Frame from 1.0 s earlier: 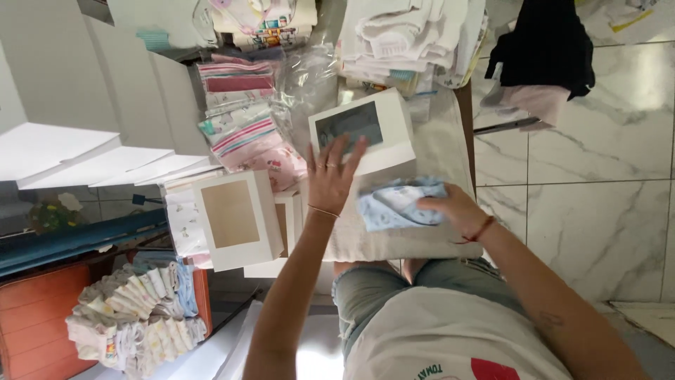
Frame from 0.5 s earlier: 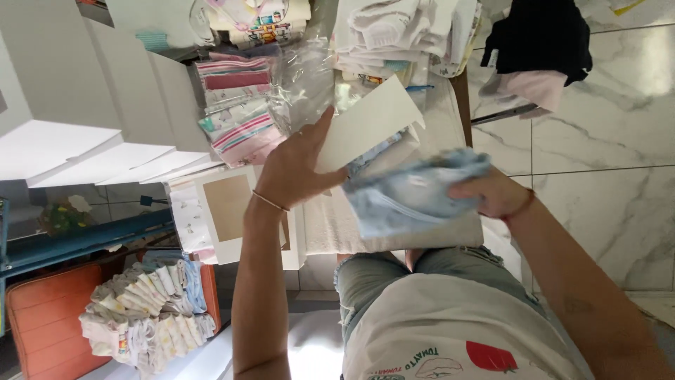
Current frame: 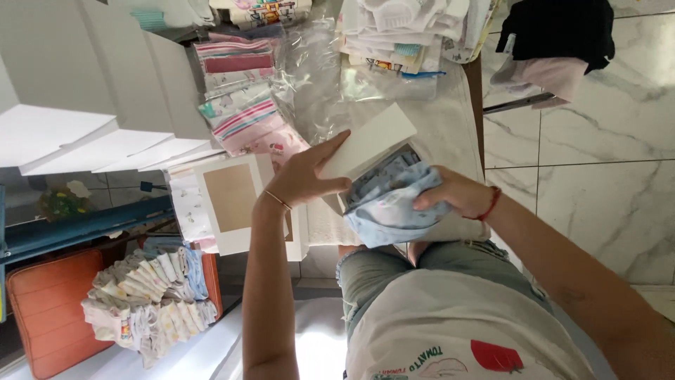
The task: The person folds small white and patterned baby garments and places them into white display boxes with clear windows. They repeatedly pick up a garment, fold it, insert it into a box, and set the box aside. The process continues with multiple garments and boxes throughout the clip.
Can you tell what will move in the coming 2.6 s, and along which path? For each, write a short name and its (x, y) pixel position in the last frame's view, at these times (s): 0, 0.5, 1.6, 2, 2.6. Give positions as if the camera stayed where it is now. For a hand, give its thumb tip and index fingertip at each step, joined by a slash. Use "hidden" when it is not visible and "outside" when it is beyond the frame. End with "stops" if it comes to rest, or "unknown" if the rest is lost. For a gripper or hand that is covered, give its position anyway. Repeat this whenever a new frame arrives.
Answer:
light blue patterned baby garment: (394, 210) (381, 195) (392, 189) (386, 188) (394, 183)
left hand: (348, 183)/(344, 130) (343, 185)/(338, 133) (369, 210)/(366, 212) (364, 215)/(360, 202) (375, 235)/(356, 241)
right hand: (414, 206)/(399, 181) (388, 180)/(403, 162) (415, 169)/(423, 155) (423, 174)/(408, 147) (438, 169)/(444, 166)

